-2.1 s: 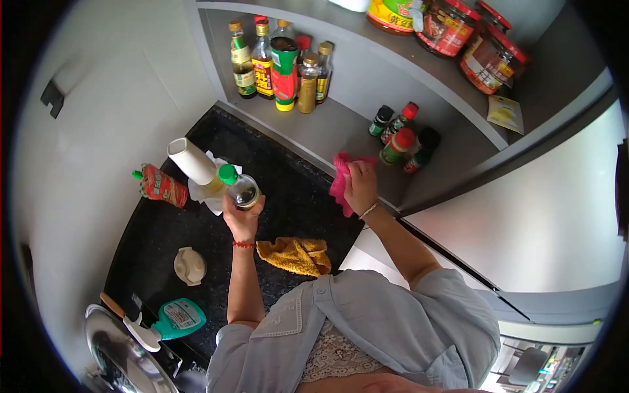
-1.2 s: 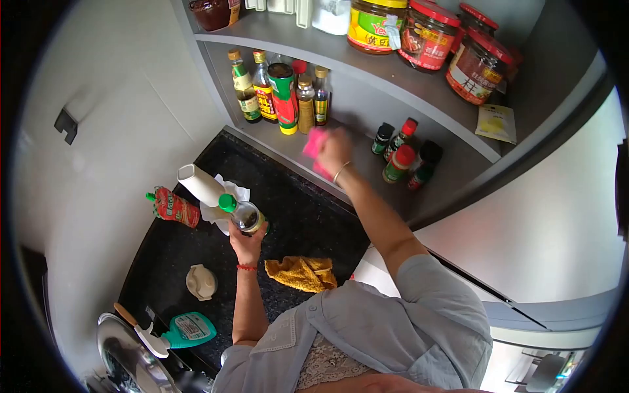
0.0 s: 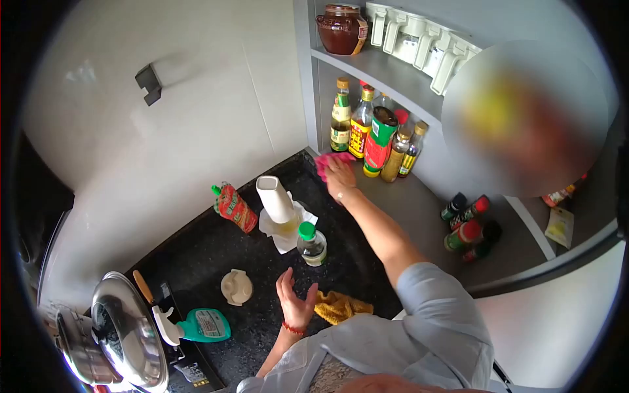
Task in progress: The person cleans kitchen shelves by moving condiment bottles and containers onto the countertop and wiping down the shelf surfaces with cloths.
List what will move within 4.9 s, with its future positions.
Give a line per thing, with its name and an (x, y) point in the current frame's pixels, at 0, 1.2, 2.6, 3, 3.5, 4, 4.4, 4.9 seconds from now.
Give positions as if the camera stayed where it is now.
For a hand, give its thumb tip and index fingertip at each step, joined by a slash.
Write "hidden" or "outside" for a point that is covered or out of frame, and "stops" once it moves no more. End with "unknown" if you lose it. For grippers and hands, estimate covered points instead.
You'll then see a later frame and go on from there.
pink cloth: (328, 163) (438, 173) (401, 232) (341, 167) (347, 173) stops
left hand: (315, 287)/(290, 270) (282, 297)/(278, 289) (304, 305)/(302, 294) (320, 304)/(306, 299) (300, 382)/(296, 381) outside outside/(304, 391) outside
right hand: (331, 176)/(329, 168) (431, 171)/(440, 160) (396, 244)/(395, 229) (344, 203)/(345, 200) (368, 311)/(369, 309) (304, 344)/(302, 340) (301, 359)/(296, 354) unknown

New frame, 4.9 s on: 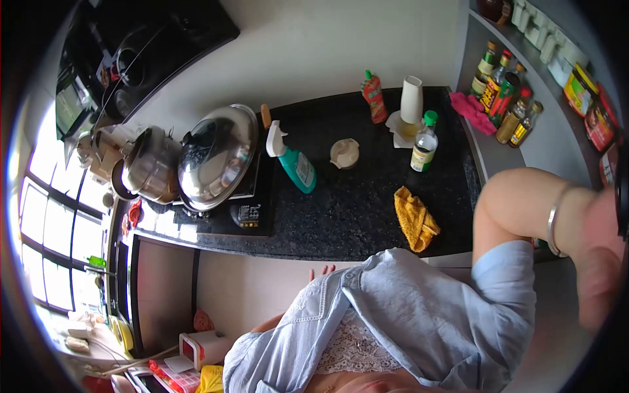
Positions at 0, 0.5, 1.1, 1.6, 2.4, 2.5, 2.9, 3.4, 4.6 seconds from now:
white tissue: hidden (282, 244) (309, 139) outside (418, 381) (419, 379) (425, 368) (452, 377) hidden
left hand: (323, 283)/(321, 278) (281, 250)/(273, 241) (307, 152)/(301, 128) (217, 322)/(244, 305) (248, 344)/(311, 371) (272, 340)/(338, 363) (323, 325)/(365, 348) (374, 362)/(370, 351) (411, 233)/(425, 231)

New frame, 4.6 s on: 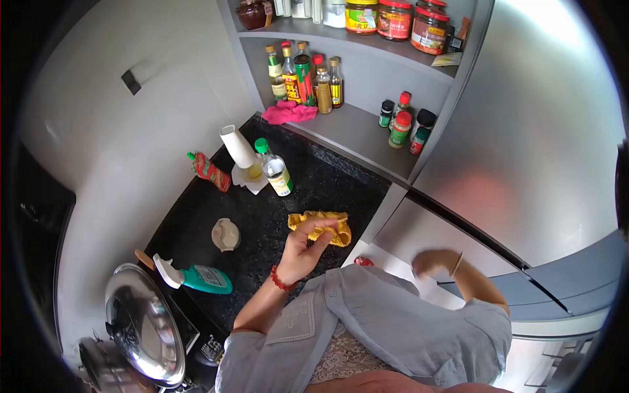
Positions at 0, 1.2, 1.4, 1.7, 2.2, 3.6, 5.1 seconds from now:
yellow cloth: (324, 226) (324, 226) (324, 226) (324, 226) (367, 182) (380, 140) (385, 146)
green-label jar with red lid: (400, 129) (400, 129) (400, 129) (400, 129) (400, 129) (337, 167) (285, 203)
small spice jar with black cap: (386, 113) (386, 113) (386, 113) (386, 113) (386, 113) (386, 113) (355, 122)
left hand: (328, 235)/(335, 222) (384, 247)/(388, 243) (364, 239)/(369, 234) (290, 220)/(295, 215) (300, 209)/(304, 207) (347, 183)/(336, 165) (364, 132)/(353, 121)
right hand: (414, 278)/(412, 277) (410, 278)/(412, 277) (406, 274)/(411, 275) (365, 228)/(359, 219) (366, 171)/(371, 169) (366, 148)/(378, 138) (367, 161)/(384, 148)

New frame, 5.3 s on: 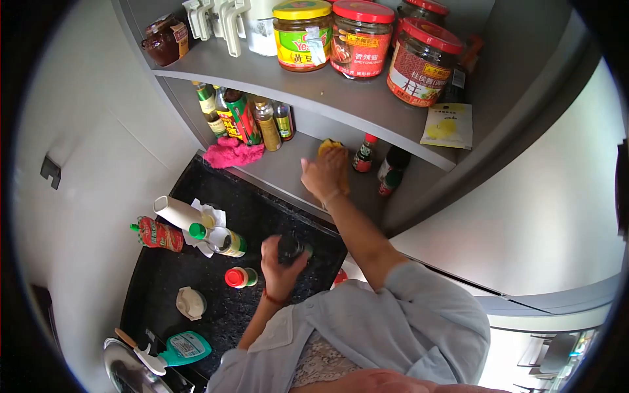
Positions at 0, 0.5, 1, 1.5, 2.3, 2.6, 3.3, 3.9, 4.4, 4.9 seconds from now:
yellow cloth: (331, 151) (318, 160) (310, 164) (313, 172) (370, 234) (369, 232) (352, 177) (338, 198) (333, 196) (372, 227)
small spice jar with black cap: (292, 250) (283, 278) (279, 250) (274, 232) stops
dark sauce bottle with red cap: (365, 154) (365, 154) (365, 154) (365, 154) (365, 154) (348, 147) (295, 260) (293, 253) stops
red-label spice jar with green cap: (389, 183) (389, 183) (389, 183) (389, 183) (389, 183) (389, 183) (389, 183) (389, 183) (389, 183) (352, 160)
left hand: (303, 256)/(286, 244) (293, 283)/(280, 269) (290, 251)/(274, 242) (284, 231)/(265, 224) (365, 184)/(348, 160) (363, 160)/(348, 149) (313, 266)/(300, 253) (307, 259)/(288, 243) (369, 212)/(365, 199) (357, 174)/(343, 158)
right hand: (305, 159)/(330, 148) (300, 169)/(318, 152) (303, 167)/(307, 155) (304, 183)/(314, 162) (318, 227)/(333, 202) (325, 220)/(350, 197) (331, 175)/(354, 163) (331, 206)/(340, 187) (325, 223)/(336, 198) (327, 221)/(339, 195)

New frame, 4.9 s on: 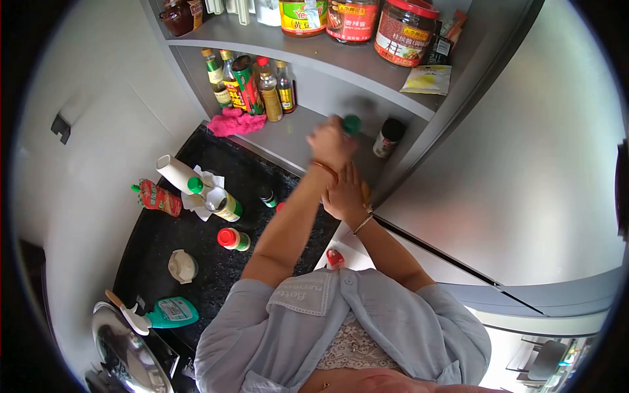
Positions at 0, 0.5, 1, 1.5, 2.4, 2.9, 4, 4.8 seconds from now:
yellow cloth: (364, 193) (328, 146) (338, 165) (340, 161) (365, 162) (350, 160) (326, 205) (386, 100)
red-label spice jar with green cap: (348, 129) (270, 125) (281, 122) stops
large shaker with black lid: (388, 138) (388, 138) (388, 138) (389, 135) (243, 213) (269, 262) (305, 268) (238, 252)
left hand: (352, 142)/(339, 126) (280, 139)/(263, 125) (289, 135)/(260, 118) (390, 148)/(379, 128) (270, 232)/(252, 201) (283, 282)/(275, 251) (314, 292)/(313, 232) (253, 275)/(249, 239)
right hand: (321, 188)/(334, 164) (288, 140)/(294, 124) (327, 177)/(343, 156) (322, 193)/(331, 171) (338, 160)/(365, 158) (338, 160)/(354, 147) (347, 201)/(339, 190) (343, 77)/(359, 59)

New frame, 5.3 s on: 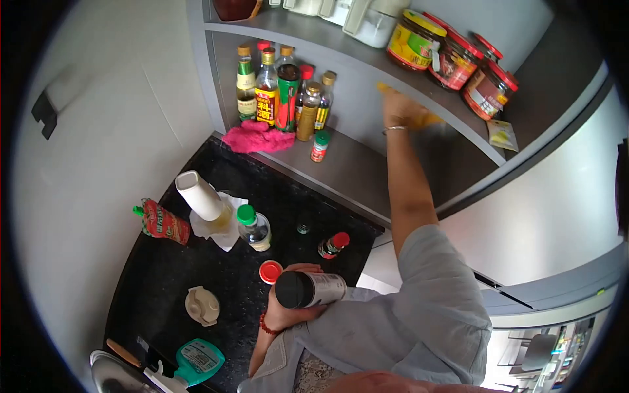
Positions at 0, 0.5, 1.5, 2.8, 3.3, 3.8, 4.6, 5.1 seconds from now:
yellow cloth: (415, 111) (427, 115) (417, 213) (444, 135) (414, 197) (385, 184) (369, 211) (371, 210)
large shaker with black lid: (310, 289) (308, 296) (325, 312) (320, 292) (317, 306) (322, 295) (338, 287) (348, 287)
left hand: (325, 308)/(318, 271) (326, 315)/(317, 277) (338, 333)/(336, 295) (335, 311)/(328, 276) (331, 325)/(323, 289) (336, 315)/(328, 281) (350, 301)/(346, 269) (358, 305)/(352, 270)
right hand: (382, 98)/(390, 80) (430, 110)/(449, 110) (406, 209)/(412, 195) (409, 123)/(420, 115) (401, 211)/(404, 208) (382, 191)/(380, 181) (373, 226)/(369, 216) (374, 219)/(372, 212)

